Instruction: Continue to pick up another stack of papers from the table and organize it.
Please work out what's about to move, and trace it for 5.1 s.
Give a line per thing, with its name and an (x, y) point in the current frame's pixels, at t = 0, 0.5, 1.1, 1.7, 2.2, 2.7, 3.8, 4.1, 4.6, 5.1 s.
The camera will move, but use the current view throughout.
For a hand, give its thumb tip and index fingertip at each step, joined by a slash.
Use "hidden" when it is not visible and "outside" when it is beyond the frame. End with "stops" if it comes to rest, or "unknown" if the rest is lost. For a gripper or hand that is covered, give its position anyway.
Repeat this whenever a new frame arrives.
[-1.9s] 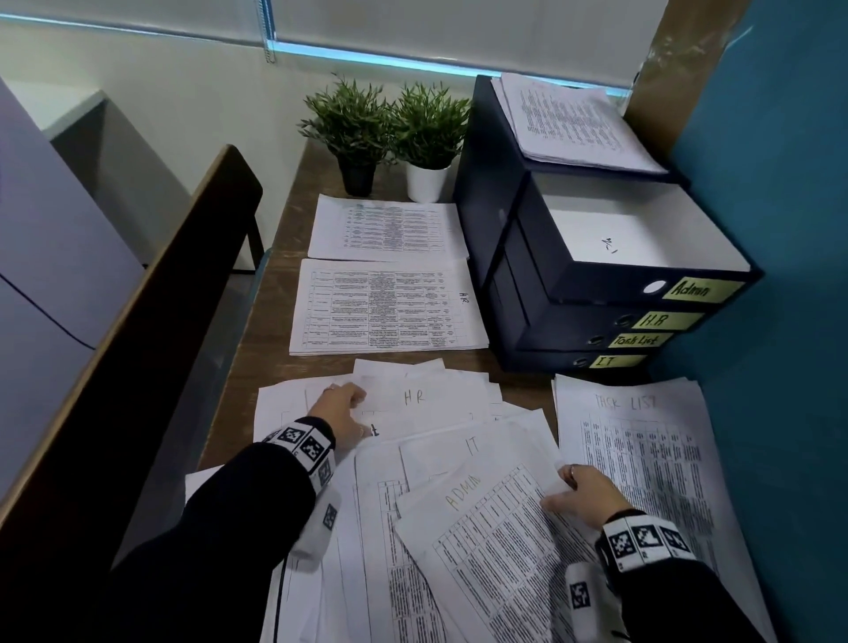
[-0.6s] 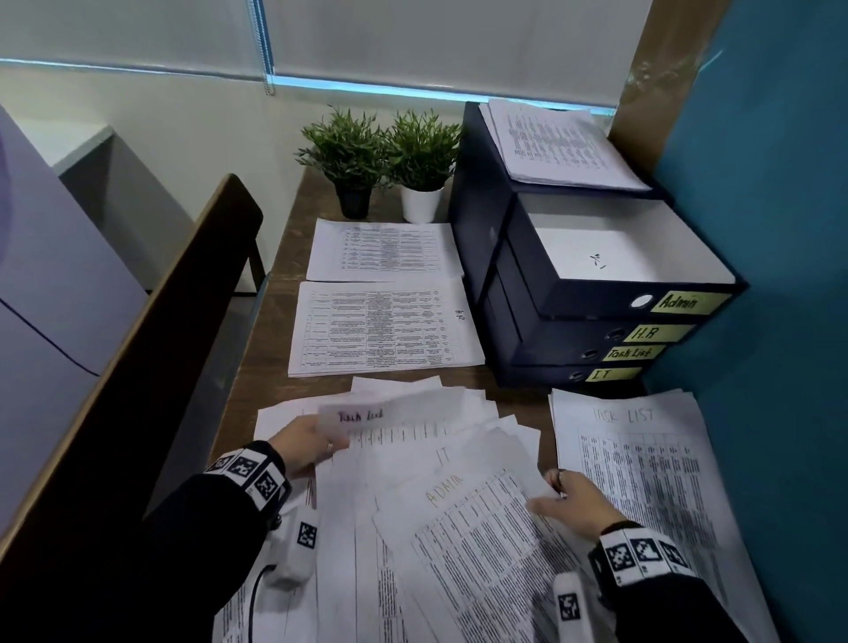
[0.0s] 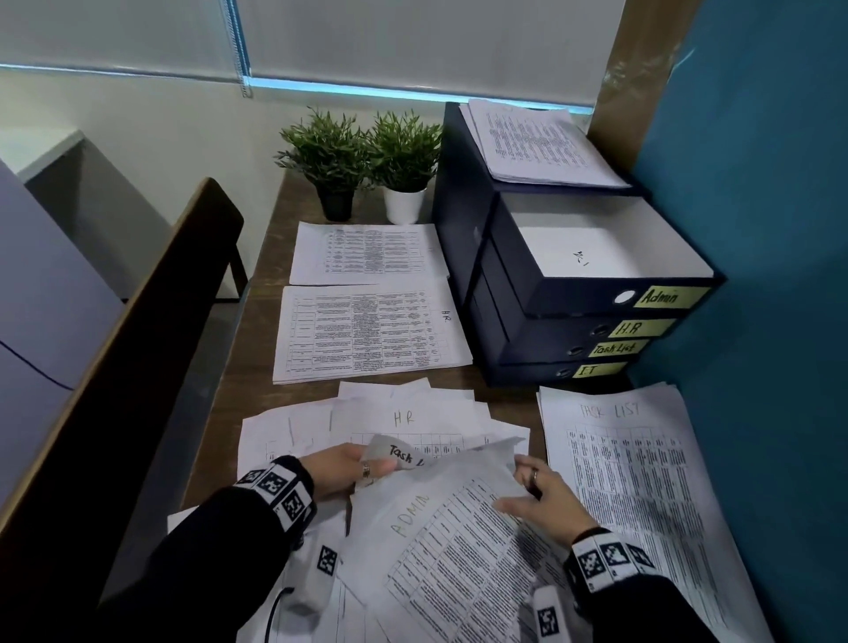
printed sheets headed ADMIN: (457, 563) (456, 558) (467, 560) (464, 573) (476, 575) (473, 577) (476, 575) (488, 569) (492, 564) (484, 561)
loose pile of mixed printed sheets: (384, 471) (385, 471) (394, 467) (390, 479) (398, 473) (384, 476) (398, 488) (392, 490) (375, 489) (363, 493)
left hand: (402, 465)/(405, 480) (391, 402)/(422, 471) (352, 429)/(360, 422) (362, 435)/(352, 412) (347, 421)/(349, 418) (353, 442)/(355, 422) (387, 474)/(389, 465) (346, 457)/(348, 425) (343, 452)/(336, 426) (329, 442)/(315, 411)
right hand: (492, 508)/(508, 497) (484, 483)/(495, 478) (503, 492)/(522, 488) (498, 509)/(514, 501) (509, 521)/(524, 509) (504, 524)/(519, 512) (515, 519)/(529, 514) (532, 518)/(542, 510) (532, 506)/(539, 497) (524, 497)/(535, 492)

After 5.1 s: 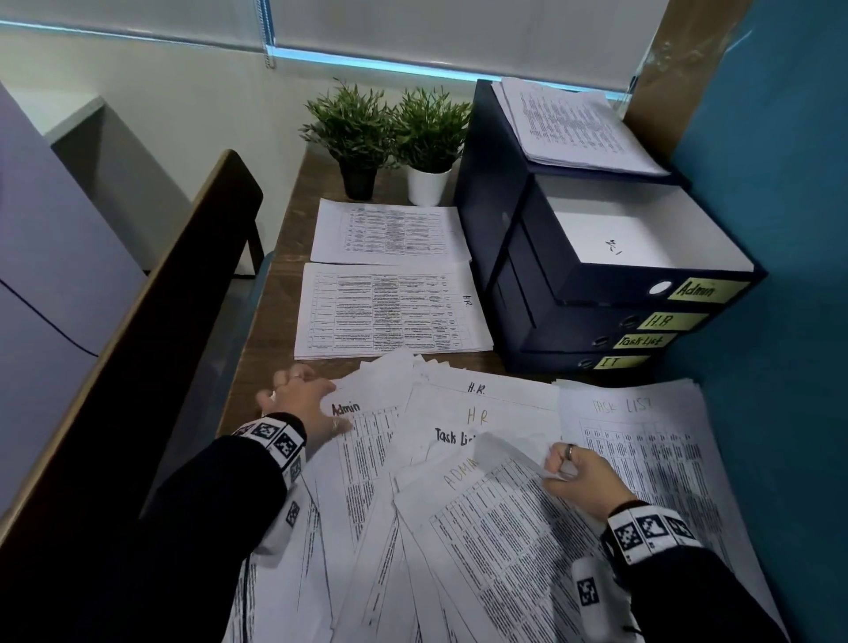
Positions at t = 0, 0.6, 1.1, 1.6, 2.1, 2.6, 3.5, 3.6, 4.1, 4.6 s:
printed sheets headed ADMIN: (501, 544) (497, 547) (494, 545) (503, 536) (497, 536) (492, 525) (487, 376) (476, 338) (462, 298) (460, 346)
loose pile of mixed printed sheets: (384, 471) (395, 472) (377, 473) (384, 472) (382, 468) (382, 466) (458, 407) stops
left hand: (350, 419)/(336, 388) (390, 434)/(383, 432) (334, 437)/(325, 415) (328, 396)/(329, 390) (337, 408)/(335, 403) (342, 391)/(342, 374) (268, 184)/(297, 188) (303, 184)/(337, 191) (412, 249)/(381, 197) (435, 355)/(418, 333)
right hand: (543, 484)/(556, 479) (541, 493)/(557, 488) (535, 489)/(545, 482) (545, 487)/(558, 480) (543, 486)/(559, 478) (536, 476)/(550, 473) (569, 316)/(592, 358) (568, 276)/(557, 298) (551, 287)/(580, 262) (517, 372)/(519, 366)

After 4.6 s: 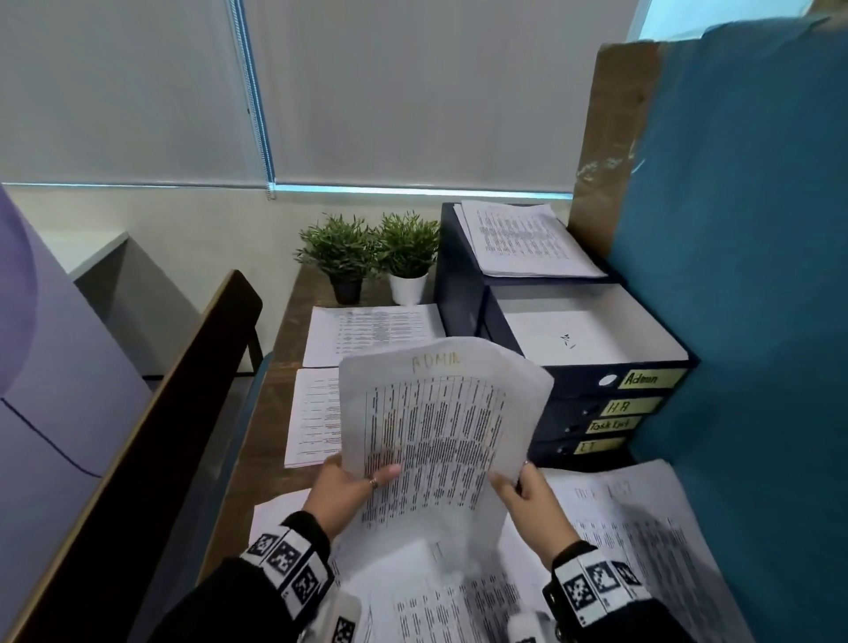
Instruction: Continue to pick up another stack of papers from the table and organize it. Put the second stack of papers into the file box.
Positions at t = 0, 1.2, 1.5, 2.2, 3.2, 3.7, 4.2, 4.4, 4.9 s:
printed sheets headed ADMIN: (435, 448) (519, 198) (541, 220) (525, 242) stops
printed sheets headed IT: hidden hidden hidden (479, 537) (462, 636) outside outside outside outside
loose pile of mixed printed sheets: (417, 603) (417, 603) (417, 603) (417, 603) (368, 592) (386, 602) (391, 598) (385, 596) (392, 577)
left hand: (404, 465)/(391, 443) (477, 246)/(484, 240) (487, 237)/(494, 223) (467, 266)/(454, 249) (391, 543)/(388, 527) (411, 588)/(419, 569) (386, 526)/(376, 498) (413, 557)/(420, 560) (390, 531)/(396, 514)
right hand: (484, 472)/(486, 466) (610, 261)/(607, 252) (614, 253)/(616, 245) (604, 222)/(605, 221) (492, 587)/(510, 547) (506, 591)/(535, 544) (504, 598)/(531, 563) (514, 586)/(540, 560) (508, 572)/(526, 564)

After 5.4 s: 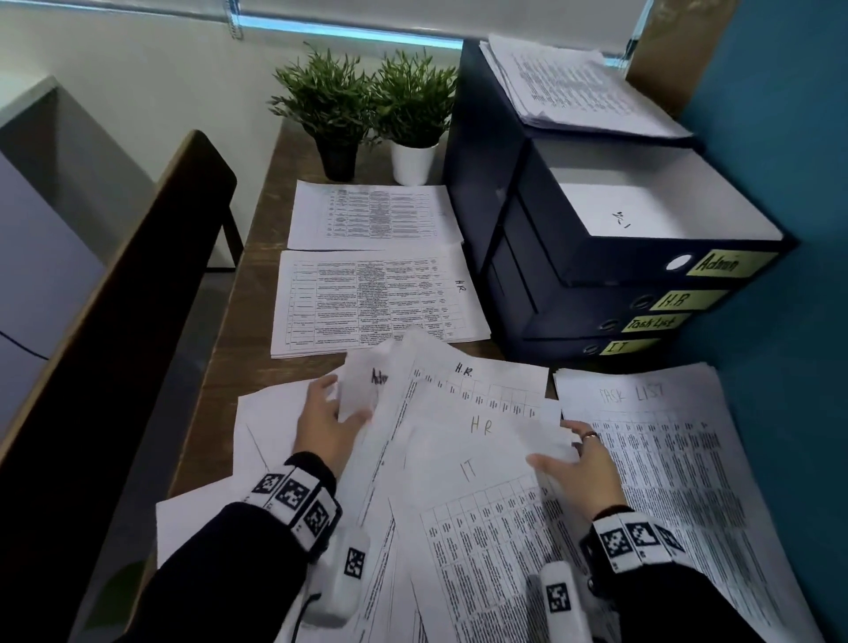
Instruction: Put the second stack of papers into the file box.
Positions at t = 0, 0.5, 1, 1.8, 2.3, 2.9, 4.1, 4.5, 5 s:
printed sheets headed IT: (493, 550) (488, 551) (488, 543) (500, 552) (485, 531) (503, 533) (517, 543) (502, 528) (514, 547)
loose pile of mixed printed sheets: (398, 477) (390, 480) (396, 468) (391, 500) (378, 471) (386, 492) (385, 492) (382, 489) (385, 502)
left hand: (365, 407)/(339, 378) (376, 451)/(378, 432) (398, 457)/(394, 426) (349, 474)/(360, 468) (342, 419)/(341, 395) (398, 398)/(381, 344) (388, 394)/(379, 389) (370, 412)/(373, 399) (407, 409)/(408, 424)
right hand: (531, 457)/(554, 424) (539, 471)/(549, 467) (540, 476)/(541, 448) (559, 491)/(555, 462) (541, 453)/(549, 432) (565, 456)/(562, 467) (574, 465)/(570, 452) (555, 449)/(560, 455) (560, 458)/(569, 434)

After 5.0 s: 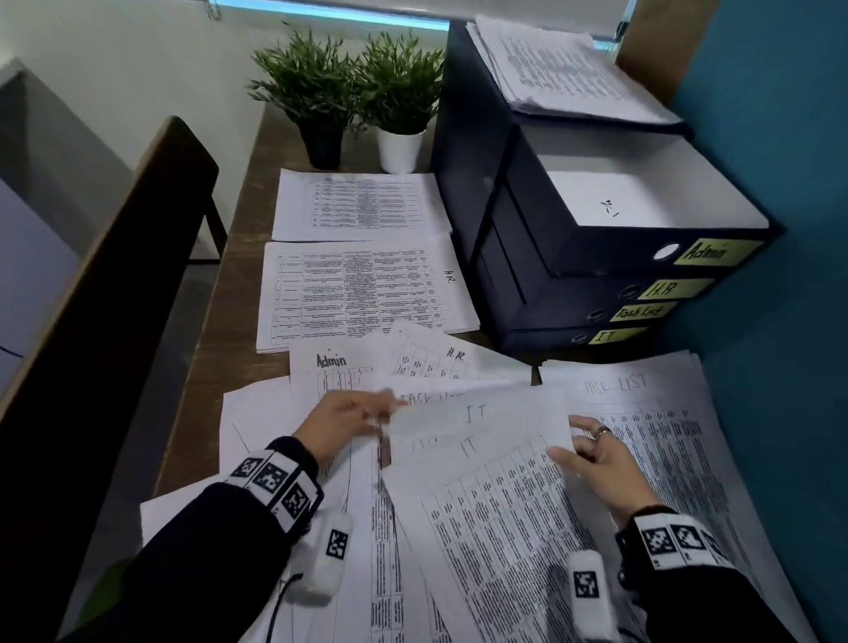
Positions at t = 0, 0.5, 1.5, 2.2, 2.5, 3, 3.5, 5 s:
printed sheets headed IT: (504, 537) (509, 551) (520, 555) (516, 567) (513, 559) (515, 523) (473, 516) (467, 529)
loose pile of mixed printed sheets: (374, 497) (378, 504) (408, 488) (420, 498) (417, 486) (403, 476) (365, 482) (346, 492)
left hand: (395, 403)/(397, 418) (387, 419)/(397, 406) (379, 382)/(392, 383) (465, 482)/(458, 441) (441, 451)/(430, 382) (398, 438)/(380, 358) (348, 409)/(306, 372) (298, 393)/(273, 385)
right hand: (549, 448)/(557, 424) (542, 468)/(540, 450) (560, 484)/(572, 482) (557, 500)/(578, 492) (554, 496)/(573, 490) (566, 450)/(585, 457) (525, 437)/(533, 442) (509, 448)/(515, 439)

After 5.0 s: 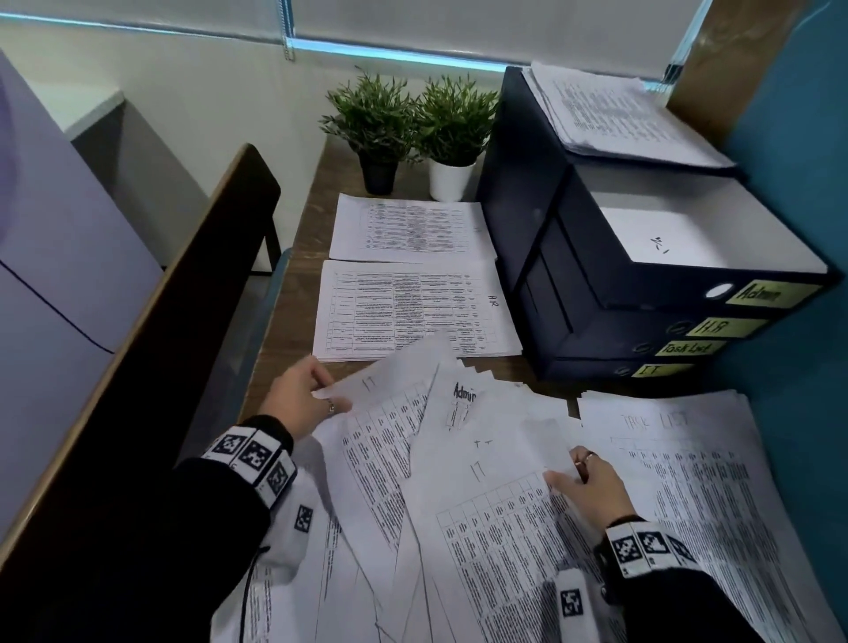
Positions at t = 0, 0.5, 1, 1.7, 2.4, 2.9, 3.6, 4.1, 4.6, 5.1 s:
printed sheets headed IT: (504, 550) (505, 543) (500, 539) (503, 536) (500, 532) (502, 533) (450, 421) (422, 284) (463, 319) (487, 315)
loose pile of mixed printed sheets: (398, 497) (389, 497) (387, 495) (389, 494) (387, 488) (385, 500) (487, 472) stops
left hand: (352, 402)/(331, 392) (355, 424)/(349, 395) (353, 409)/(369, 397) (347, 425)/(366, 420) (354, 412)/(357, 391) (344, 442)/(371, 416) (271, 204)/(244, 191) (357, 233)/(349, 179) (440, 313)/(408, 294) (444, 345)/(431, 314)
right hand: (548, 473)/(554, 465) (545, 473)/(552, 465) (544, 473)/(549, 468) (544, 471)/(555, 470) (545, 474)/(547, 463) (546, 475)/(547, 468) (532, 317)/(528, 317) (539, 179)/(567, 198) (505, 348)/(511, 337) (531, 347)/(539, 324)

